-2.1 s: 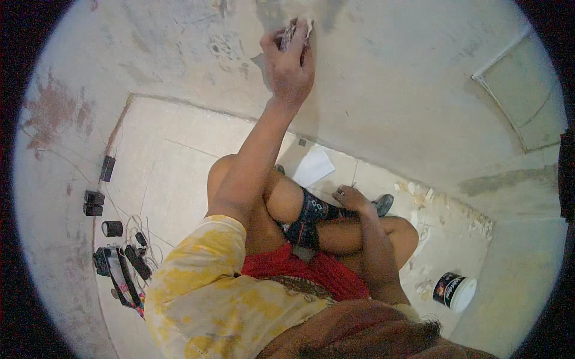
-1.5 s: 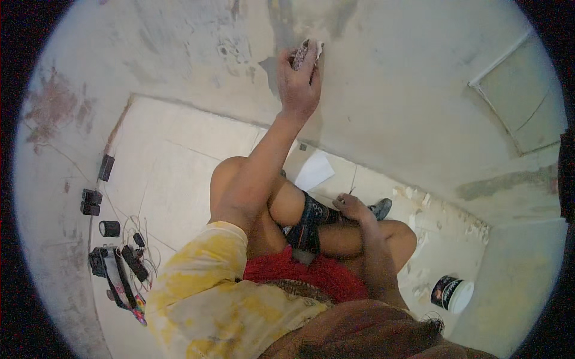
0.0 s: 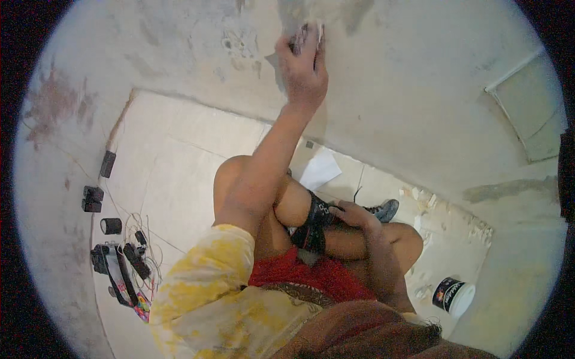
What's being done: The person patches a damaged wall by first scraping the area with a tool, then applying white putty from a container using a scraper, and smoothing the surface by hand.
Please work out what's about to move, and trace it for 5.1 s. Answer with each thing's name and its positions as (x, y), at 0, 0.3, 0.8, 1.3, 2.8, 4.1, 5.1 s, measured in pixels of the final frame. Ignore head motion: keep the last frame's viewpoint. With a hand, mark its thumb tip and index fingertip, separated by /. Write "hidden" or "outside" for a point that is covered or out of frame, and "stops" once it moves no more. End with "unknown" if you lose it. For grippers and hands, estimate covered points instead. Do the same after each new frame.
folded reddish-white sandpaper: (307, 38) (303, 38) (298, 51) (280, 72) (358, 185) (454, 84) (515, 59)
left hand: (321, 49)/(315, 29) (315, 48)/(309, 27) (315, 61)/(308, 39) (293, 75)/(283, 54) (360, 181)/(356, 175) (355, 201)/(350, 196) (334, 198)/(334, 189)
right hand: (331, 208)/(331, 205) (335, 207)/(338, 206) (344, 198)/(346, 199) (341, 197)/(343, 199) (353, 187)/(353, 175) (424, 75)/(463, 60) (489, 47)/(524, 39)

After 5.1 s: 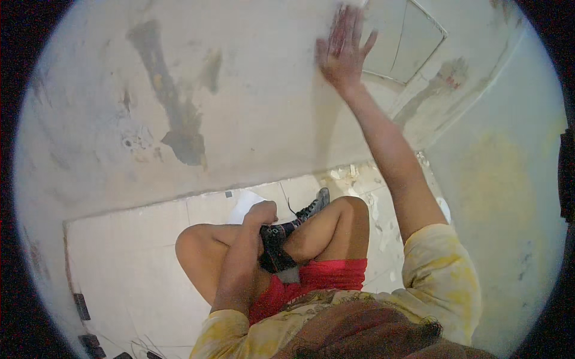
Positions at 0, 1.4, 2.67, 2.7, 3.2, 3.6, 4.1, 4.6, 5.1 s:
folded reddish-white sandpaper: (342, 30) (344, 100) (319, 156) (324, 156) (319, 161) (294, 165) (296, 169) (303, 169) (285, 184)
left hand: (274, 222)/(269, 216) (271, 221)/(263, 221) (273, 223)/(265, 223) (272, 223)/(263, 223) (280, 221)/(270, 220) (267, 225)/(260, 224) (274, 223)/(267, 222) stops
right hand: (319, 35)/(345, 8) (325, 102)/(349, 87) (313, 160)/(322, 147) (312, 160)/(320, 147) (301, 157)/(311, 160) (300, 157)/(292, 153) (300, 162)/(295, 160) (308, 161)/(304, 159) (282, 180)/(281, 185)

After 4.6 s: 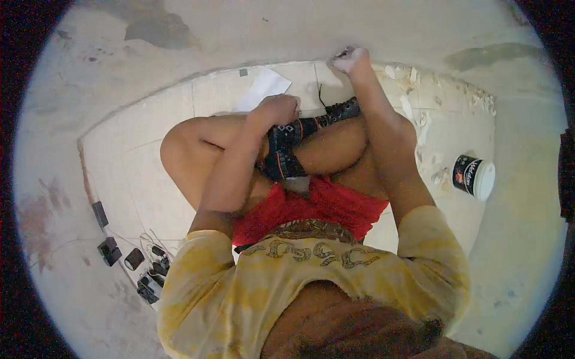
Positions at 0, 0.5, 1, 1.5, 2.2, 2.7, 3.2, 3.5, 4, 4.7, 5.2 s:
folded reddish-white sandpaper: (344, 54) (316, 66) (317, 70) (309, 68) (311, 71) (311, 66) (316, 67) (311, 68) (302, 68) (307, 62) (294, 69)
left hand: (296, 116)/(288, 112) (291, 113)/(285, 112) (292, 114)/(287, 113) (291, 113)/(286, 112) (291, 116)/(284, 115) (295, 113)/(288, 111) (299, 114)/(292, 112) (298, 114)/(291, 112) (287, 83)/(284, 75) (381, 21)/(408, 13) (259, 76)/(248, 53)
right hand: (352, 45)/(346, 42) (313, 61)/(312, 67) (321, 58)/(312, 61) (313, 56)/(307, 59) (313, 59)/(305, 59) (315, 53)/(307, 53) (322, 56)/(314, 55) (316, 58)/(307, 60) (305, 54)/(297, 56) (311, 54)/(310, 52) (299, 57)/(298, 57)

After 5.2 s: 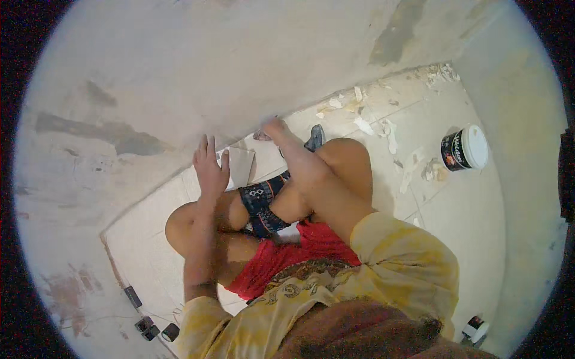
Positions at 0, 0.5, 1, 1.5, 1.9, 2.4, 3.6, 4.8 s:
folded reddish-white sandpaper: (262, 134) (270, 132) (255, 147) (261, 141) (256, 147) (249, 151) stops
left hand: (225, 153)/(211, 137) (247, 154)/(244, 153) (255, 161)/(246, 148) (254, 152)/(251, 149) (249, 158)/(246, 155) (243, 162)/(241, 161) stops
right hand: (262, 123)/(263, 123) (269, 120)/(270, 120) (254, 147)/(250, 147) (281, 118)/(282, 120) (272, 119)/(272, 124) (268, 123)/(267, 128) (272, 121)/(272, 124) (267, 122)/(267, 125)

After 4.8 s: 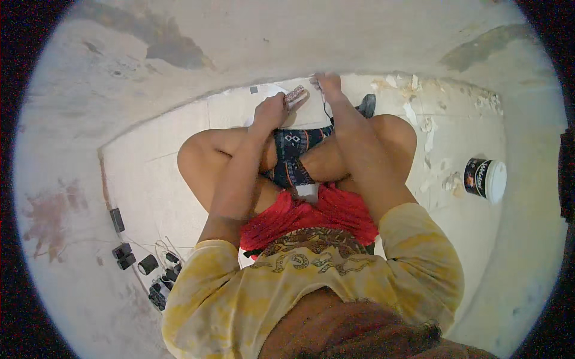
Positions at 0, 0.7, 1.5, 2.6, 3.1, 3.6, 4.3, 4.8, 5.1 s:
folded reddish-white sandpaper: (296, 97) (302, 91) (290, 97) (301, 92) (300, 92) (296, 94) (297, 94) (294, 94) (312, 89)
left hand: (285, 105)/(281, 102) (292, 102)/(289, 97) (279, 105)/(277, 102) (289, 103)/(287, 100) (286, 102)/(286, 98) (285, 104)/(282, 101) (287, 106)/(284, 100) (285, 106)/(279, 102) (301, 98)/(298, 94)

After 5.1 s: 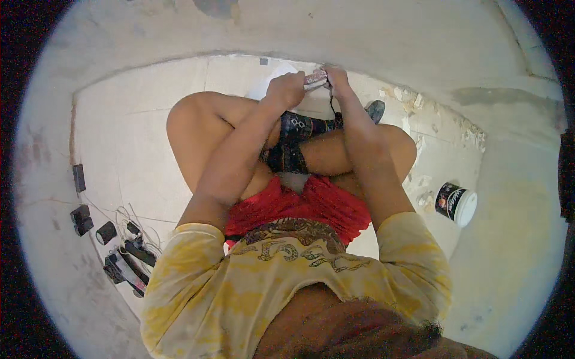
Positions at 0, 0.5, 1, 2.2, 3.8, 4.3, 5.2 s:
folded reddish-white sandpaper: (315, 79) (302, 79) (295, 83) (304, 84) (296, 19) (218, 1) (167, 10)
left hand: (301, 86)/(299, 81) (288, 88)/(285, 83) (282, 90)/(278, 86) (293, 71)/(288, 64) (290, 47)/(302, 26) (263, 9)/outside outside/(158, 7)
right hand: (323, 67)/(323, 69) (313, 63)/(312, 65) (303, 64)/(304, 67) (305, 95)/(313, 71) (347, 68)/(334, 66) (300, 116)/(302, 109) (308, 116)/(310, 115)

